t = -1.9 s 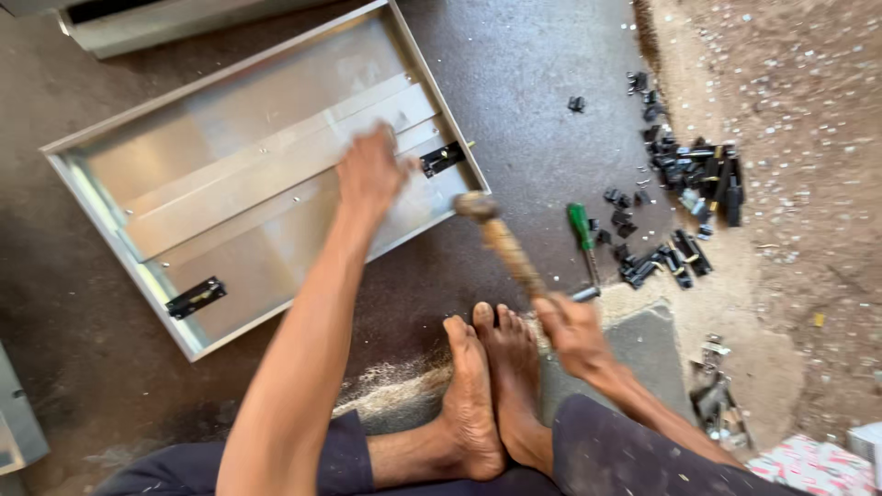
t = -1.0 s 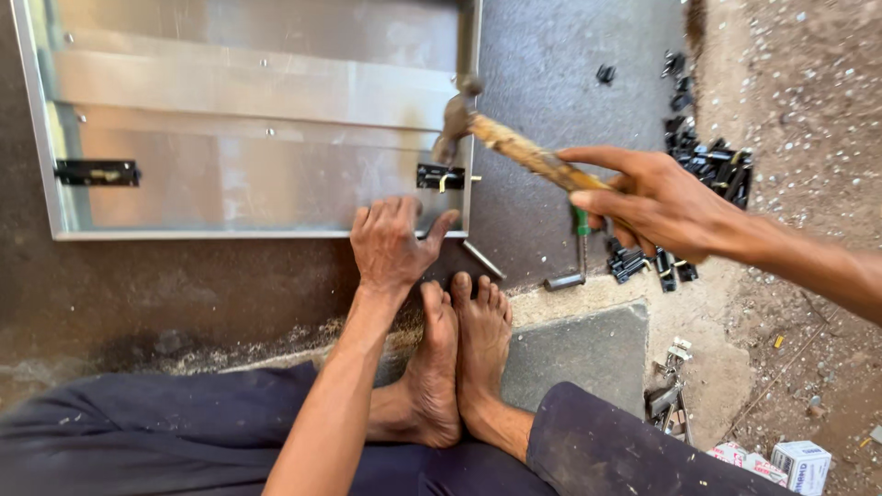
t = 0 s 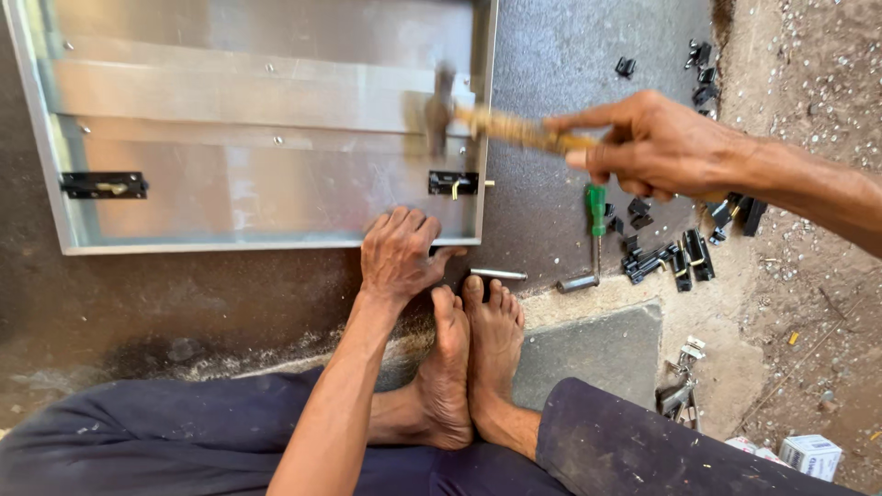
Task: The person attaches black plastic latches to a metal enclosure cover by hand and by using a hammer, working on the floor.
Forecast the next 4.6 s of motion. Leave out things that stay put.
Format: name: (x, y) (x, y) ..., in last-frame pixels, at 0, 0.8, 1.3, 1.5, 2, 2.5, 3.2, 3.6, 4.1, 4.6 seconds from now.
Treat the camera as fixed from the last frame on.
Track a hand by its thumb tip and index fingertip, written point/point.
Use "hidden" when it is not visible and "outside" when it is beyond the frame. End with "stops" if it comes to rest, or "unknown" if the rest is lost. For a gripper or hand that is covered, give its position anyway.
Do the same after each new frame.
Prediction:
ball-peen hammer with wooden handle: (526, 134) (589, 163) (592, 178) (593, 190) (619, 179) stops
sheet metal enclosure cover: (265, 110) (260, 91) (260, 91) (260, 91) (253, 90) outside (286, 67) (335, 116) outside hidden
left hand: (461, 248)/(429, 234) (454, 163)/(437, 138) (483, 177)/(432, 193) (437, 164)/(397, 177) (321, 210)/(286, 204) outside (371, 254)/(353, 236) (321, 223)/(330, 207) outside unknown
right hand: (571, 170)/(551, 132) (604, 228)/(622, 183) (609, 236)/(632, 206) (607, 236)/(626, 214) (549, 181)/(539, 137) (532, 7)/outside (550, 118)/(545, 110) (503, 196)/(508, 161) (114, 293)/(82, 228) outside

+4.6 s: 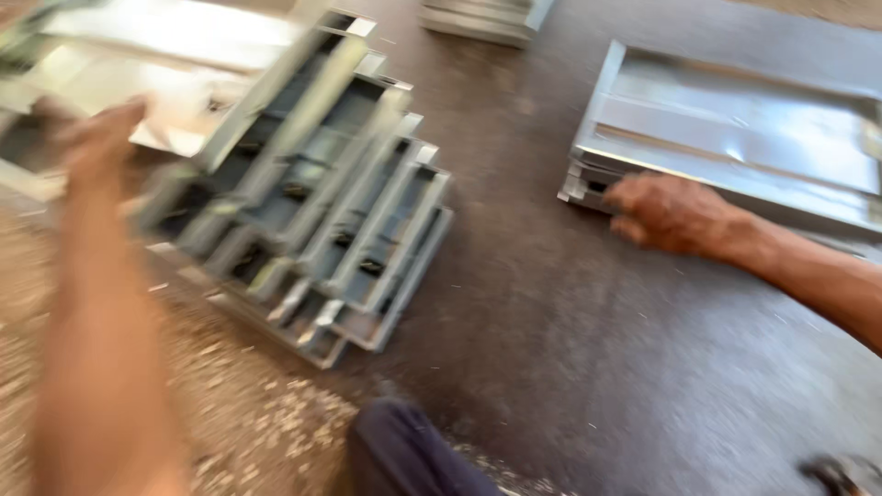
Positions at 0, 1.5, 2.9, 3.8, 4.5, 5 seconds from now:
black latch with brass bolt: hidden hidden outside (652, 456) (676, 471) (686, 464)
left hand: (179, 77)/(176, 67) (629, 470)/(623, 443) outside (640, 468)/(649, 437) (660, 476)/(664, 470) (668, 461)/(672, 453)
right hand: (618, 228)/(614, 199) outside outside outside outside outside

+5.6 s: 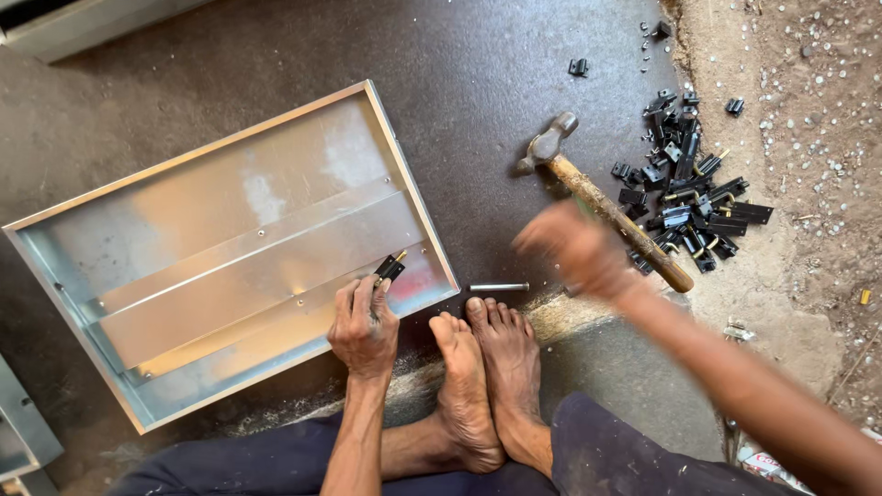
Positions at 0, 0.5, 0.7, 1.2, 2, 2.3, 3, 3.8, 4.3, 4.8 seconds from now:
ball-peen hammer with wooden handle: (604, 209) (604, 209) (604, 209) (604, 209) (586, 192) (493, 190) (520, 137) (525, 182) (535, 123) (488, 127)
sheet metal enclosure cover: (237, 255) (237, 255) (237, 255) (255, 236) (264, 236) stops
black latch with brass bolt: (389, 270) (348, 148) (352, 124) (360, 110) (363, 124) (354, 128) (351, 128) (392, 116) stops
thin silver metal punch: (498, 287) (498, 287) (498, 287) (498, 287) (498, 287) (498, 287) (498, 287) (358, 107) (387, 120) (386, 119)
left hand: (383, 283)/(373, 279) (353, 162)/(348, 148) (368, 157)/(358, 138) (376, 153)/(362, 135) (393, 151)/(372, 139) (384, 152)/(374, 147) (378, 152)/(373, 143) (368, 113)/(375, 105) (389, 126)/(389, 108) (387, 124)/(388, 110)
right hand: (543, 236)/(536, 234) (487, 169)/(480, 162) (421, 122)/(411, 106) (405, 155)/(417, 146) (595, 233)/(606, 223) (511, 223)/(522, 232) (527, 186)/(538, 211) (551, 225)/(565, 242) (560, 191)/(559, 209) (523, 182)/(548, 202)

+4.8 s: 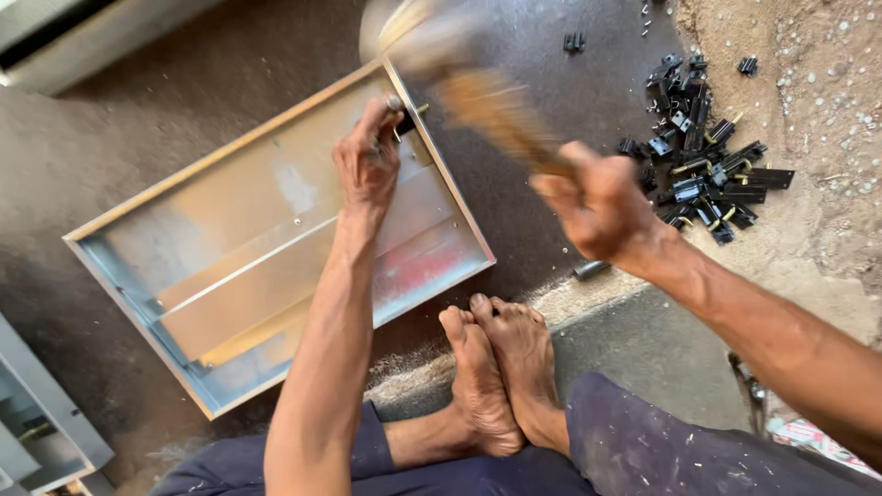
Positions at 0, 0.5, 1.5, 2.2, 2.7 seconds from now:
ball-peen hammer with wooden handle: (499, 117) (556, 143) (637, 81) (503, 158) (601, 239)
black latch with brass bolt: (404, 123) (404, 123) (404, 123) (404, 123) (436, 114)
thin silver metal punch: (393, 109) (413, 157) (588, 142) stops
short thick steel punch: (591, 267) (591, 267) (391, 96) (386, 89) (517, 143)
left hand: (393, 116)/(393, 101) (542, 230)/(546, 211) (390, 105)/(387, 76) (397, 94)/(398, 75) (409, 123)/(397, 112)
right hand: (537, 178)/(565, 196) (586, 187)/(600, 207) (597, 181)/(577, 191) (539, 206)/(560, 222) (663, 183)/(664, 188)

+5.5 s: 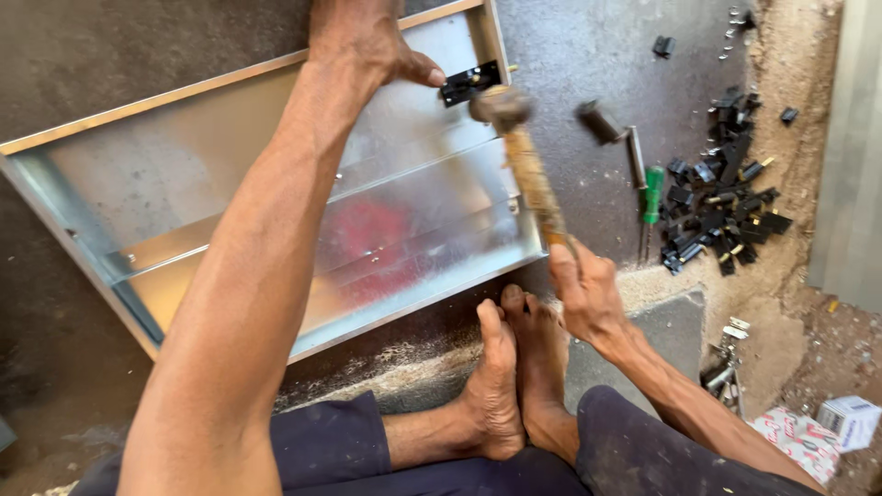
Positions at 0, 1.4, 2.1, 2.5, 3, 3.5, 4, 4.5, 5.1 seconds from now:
ball-peen hammer with wooden handle: (533, 186) (508, 171) outside (582, 214) (593, 192) (602, 192) stops
sheet metal enclosure cover: hidden (285, 263) (285, 263) (285, 263) (285, 263) (272, 202) (279, 203) (273, 140) (273, 140)
black latch with brass bolt: hidden (460, 78) (457, 74) (455, 105) (114, 294) stops
right hand: (560, 246)/(550, 260) (562, 238)/(554, 266) (667, 209)/(612, 225) (604, 271)/(595, 288) (609, 247)/(625, 228) (496, 233)/(496, 177) (423, 266)/(419, 249) (686, 201)/(690, 183) (681, 64)/(691, 55)

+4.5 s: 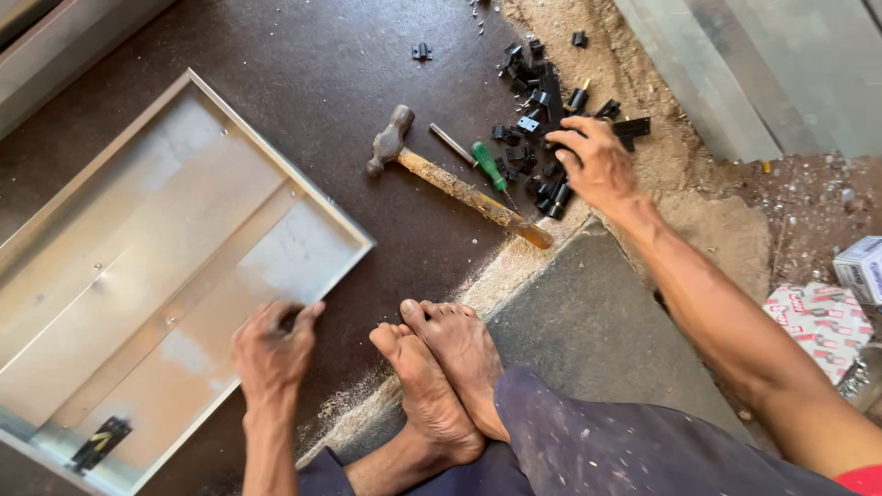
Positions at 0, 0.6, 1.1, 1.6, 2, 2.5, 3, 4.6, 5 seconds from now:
ball-peen hammer with wooden handle: (458, 187) (458, 187) (458, 187) (458, 187) (458, 187) (458, 187) (438, 226) (482, 274) (477, 266)
sheet metal enclosure cover: (131, 289) (131, 289) (131, 289) (131, 289) (89, 289) (129, 283) stops
black latch with brass bolt: hidden (252, 272) (283, 245) (295, 242) (296, 237) (302, 232) (306, 230) (306, 220) (306, 220)
left hand: (318, 304)/(303, 305) (272, 281)/(248, 262) (276, 263)/(263, 238) (285, 244)/(283, 236) (293, 253)/(280, 241) (297, 244)/(284, 236) (304, 244)/(289, 237) (340, 10)/outside (444, 152)/(453, 150)
right hand: (564, 157)/(556, 140) (470, 54)/(477, 42) (465, 67)/(459, 70) (327, 222)/(312, 215) (316, 249)/(333, 237) (376, 241)/(388, 211) (464, 275)/(476, 280) (515, 305)/(520, 319) (506, 301)/(517, 305)

